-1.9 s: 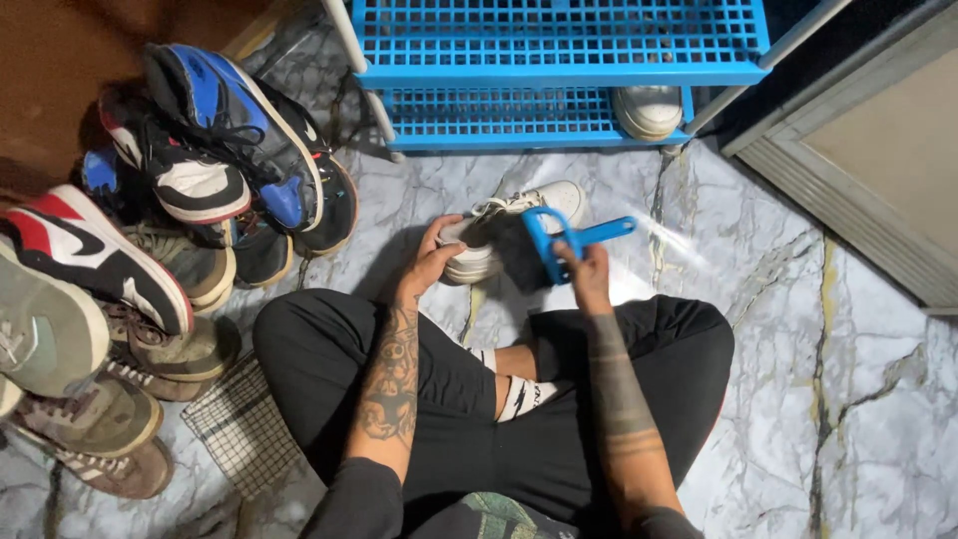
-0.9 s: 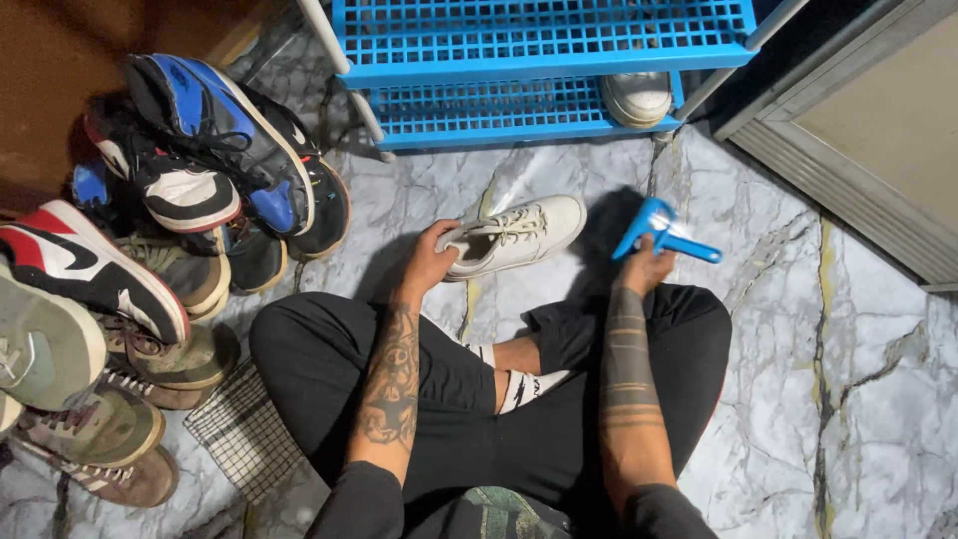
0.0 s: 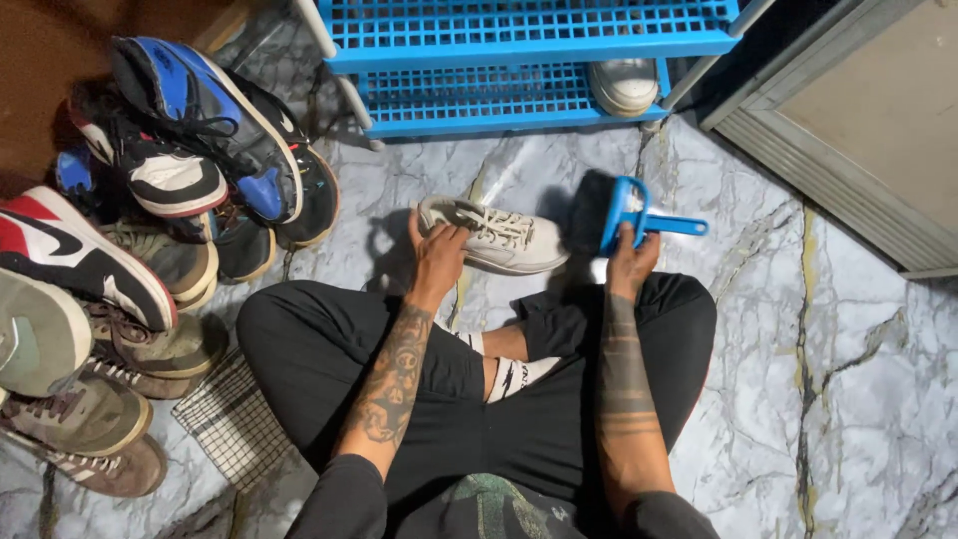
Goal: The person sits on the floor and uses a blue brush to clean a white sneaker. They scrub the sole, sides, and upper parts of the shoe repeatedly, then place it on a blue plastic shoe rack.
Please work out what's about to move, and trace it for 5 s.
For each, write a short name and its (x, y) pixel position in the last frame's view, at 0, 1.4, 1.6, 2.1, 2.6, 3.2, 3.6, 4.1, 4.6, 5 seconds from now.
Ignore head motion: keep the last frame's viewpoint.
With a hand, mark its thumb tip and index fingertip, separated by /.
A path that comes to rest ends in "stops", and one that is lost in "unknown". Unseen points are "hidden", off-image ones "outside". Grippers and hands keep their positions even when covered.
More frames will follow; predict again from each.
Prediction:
white sneaker: (493, 237) (471, 214) (475, 217) (468, 209) (472, 208) (469, 209) (476, 210) (478, 211) (469, 222) (468, 238)
blue brush with black bristles: (624, 217) (585, 227) (583, 234) (562, 231) (553, 235) (539, 248) (596, 232) (565, 238) (544, 228) (554, 224)
left hand: (465, 253)/(464, 240) (456, 213)/(440, 204) (451, 204)/(442, 195) (520, 279)/(477, 224) (495, 287)/(467, 227) (455, 274)/(440, 225) (454, 257)/(446, 230) (471, 177)/(433, 179) (461, 180)/(454, 164) (485, 176)/(483, 179)
right hand: (614, 228)/(625, 229) (581, 232)/(600, 230) (583, 237)/(602, 230) (568, 233)/(587, 229) (556, 237)/(572, 233) (545, 255)/(558, 240) (588, 244)/(605, 234) (567, 244)/(582, 238) (543, 241)/(553, 240) (552, 230)/(567, 223)

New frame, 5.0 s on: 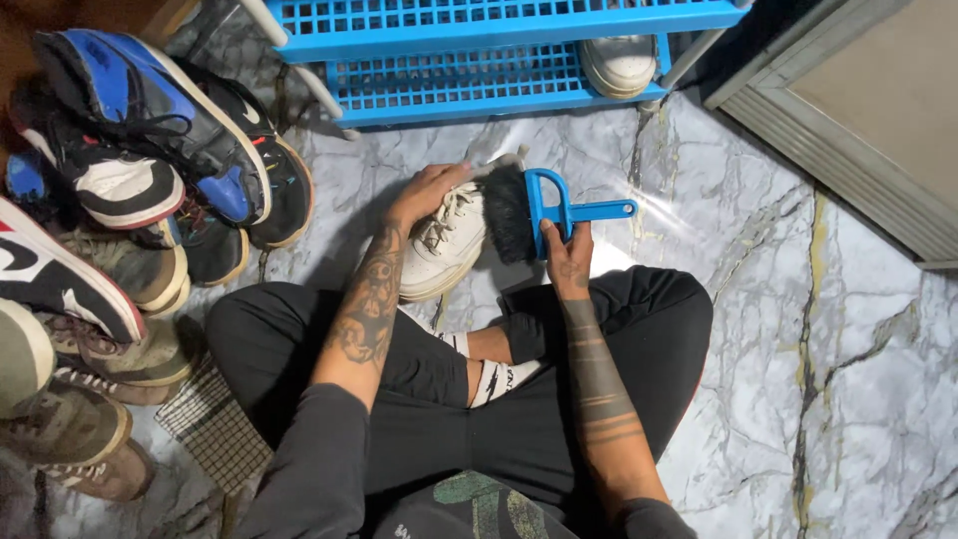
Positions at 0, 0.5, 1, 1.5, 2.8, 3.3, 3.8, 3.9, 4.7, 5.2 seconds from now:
white sneaker: (452, 232) (463, 223) (468, 207) (472, 196) (478, 189) (471, 190) (479, 186) (473, 180) (479, 192) (478, 189)
blue brush with black bristles: (545, 214) (555, 205) (573, 211) (530, 216) (614, 190) (519, 210) (591, 189) (506, 217) (619, 179) (604, 173)
left hand: (466, 165)/(466, 166) (447, 295)/(418, 230) (438, 271)/(417, 226) (441, 267)/(422, 224) (433, 247)/(420, 223) (429, 241)/(416, 220) (426, 240)/(413, 217) (427, 242)/(411, 218) (433, 257)/(421, 217) (432, 258)/(420, 219)
right hand: (543, 221)/(559, 212) (545, 223)/(558, 223) (569, 229)/(586, 221) (550, 224)/(567, 224) (594, 209)/(609, 209) (543, 238)/(552, 221) (590, 218)/(605, 200) (542, 239)/(544, 221) (593, 204)/(598, 191) (581, 204)/(584, 192)

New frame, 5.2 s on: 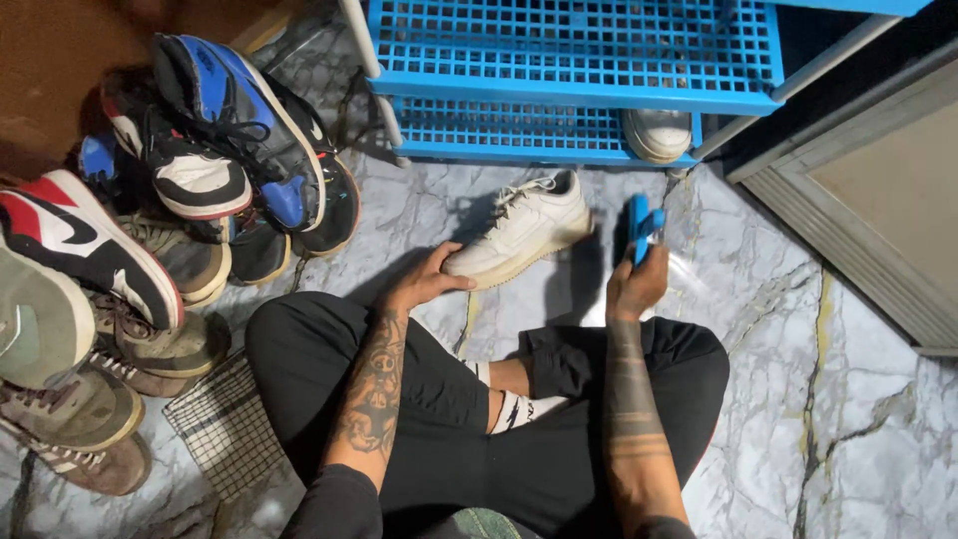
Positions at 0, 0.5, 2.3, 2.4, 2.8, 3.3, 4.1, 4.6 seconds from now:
blue brush with black bristles: (639, 231) (631, 228) (466, 272) (517, 239) (483, 281) (489, 277) (650, 222) (591, 219)
left hand: (472, 286)/(461, 248) (474, 281)/(459, 246) (439, 265)/(459, 270) (465, 276)/(466, 260) (468, 277)/(462, 239) (475, 267)/(463, 243) (474, 272)/(469, 236) (471, 280)/(469, 242)
right hand: (615, 256)/(619, 245) (609, 257)/(618, 250) (518, 287)/(517, 275) (540, 262)/(549, 247) (532, 288)/(531, 286) (538, 283)/(536, 276) (622, 242)/(626, 236) (578, 245)/(585, 242)

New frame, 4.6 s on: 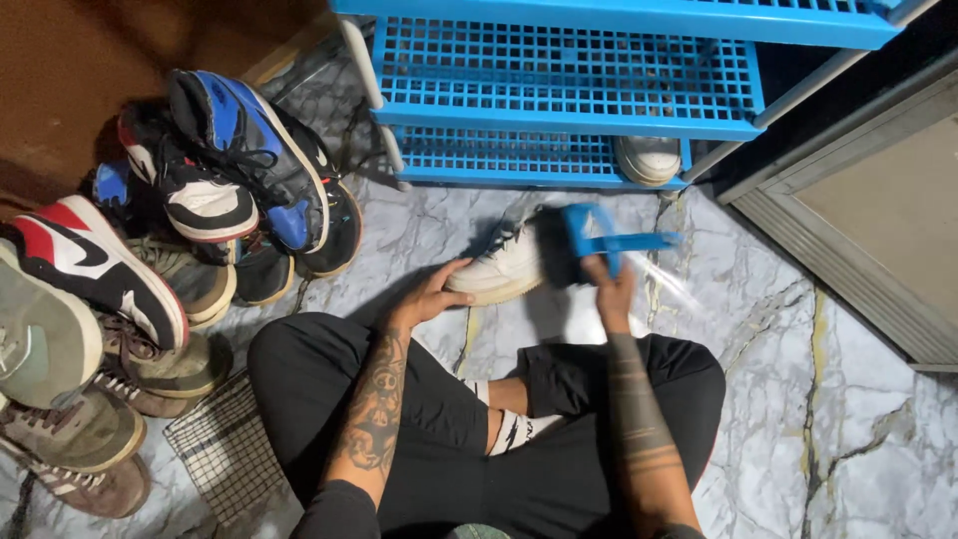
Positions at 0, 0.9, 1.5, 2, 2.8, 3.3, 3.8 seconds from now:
white sneaker: (516, 258) (530, 249) (533, 245) (536, 237) (526, 240) (519, 242) (521, 232)
blue brush with black bristles: (590, 243) (474, 299) (506, 268) (490, 281) (639, 245) (602, 243) (538, 259)
left hand: (474, 303)/(471, 266) (472, 296)/(463, 273) stops
right hand: (578, 269)/(584, 265) (519, 318)/(516, 313) (530, 289)/(533, 279) (545, 298)/(537, 288) (611, 272)/(614, 264) (592, 267)/(597, 257) (542, 288)/(547, 281)

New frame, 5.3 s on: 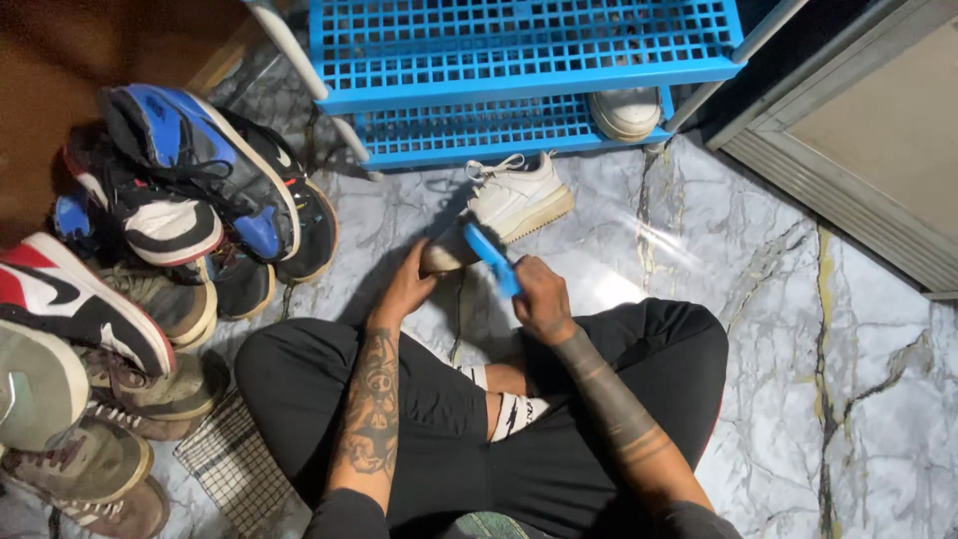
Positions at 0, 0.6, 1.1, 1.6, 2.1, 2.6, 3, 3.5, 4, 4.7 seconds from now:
blue brush with black bristles: (488, 253) (470, 270) (464, 272) (544, 220) (638, 205) (599, 200) (464, 268) (489, 248) (595, 205) (516, 232)
right hand: (539, 278)/(535, 270) (508, 283)/(505, 273) (515, 284)/(513, 276) (564, 256)/(562, 248) (608, 235)/(616, 230) (582, 226)/(588, 226) (504, 282)/(498, 277) (523, 274)/(521, 271) (581, 251)/(583, 238) (536, 265)/(542, 271)

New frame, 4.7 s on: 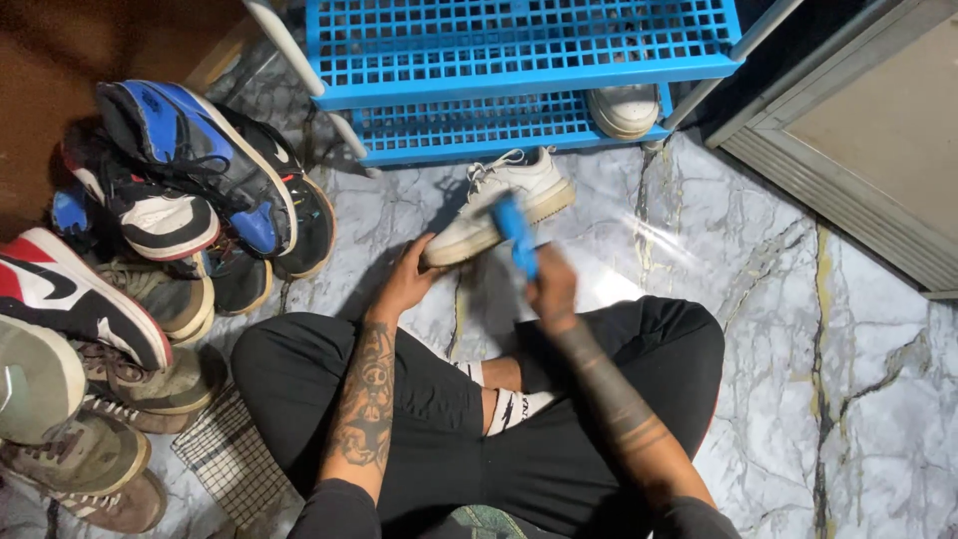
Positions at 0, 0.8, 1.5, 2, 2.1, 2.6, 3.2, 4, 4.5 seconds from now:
blue brush with black bristles: (512, 232) (467, 274) (579, 194) (520, 233) (600, 200) (511, 236) (486, 255) (623, 201) (530, 228)
left hand: (447, 273)/(435, 237) (438, 277)/(437, 242) (436, 276)/(446, 243) (437, 278)/(440, 254) (437, 276)/(445, 241) (438, 273)/(438, 245) (437, 276)/(433, 264) (443, 277)/(438, 239) (438, 276)/(436, 243)
right hand: (532, 266)/(538, 271) (495, 287)/(498, 281) (573, 232)/(577, 231) (531, 253)/(534, 256) (583, 232)/(587, 235) (519, 260)/(521, 251) (506, 275)/(506, 268) (594, 236)/(599, 229) (542, 255)/(550, 249)

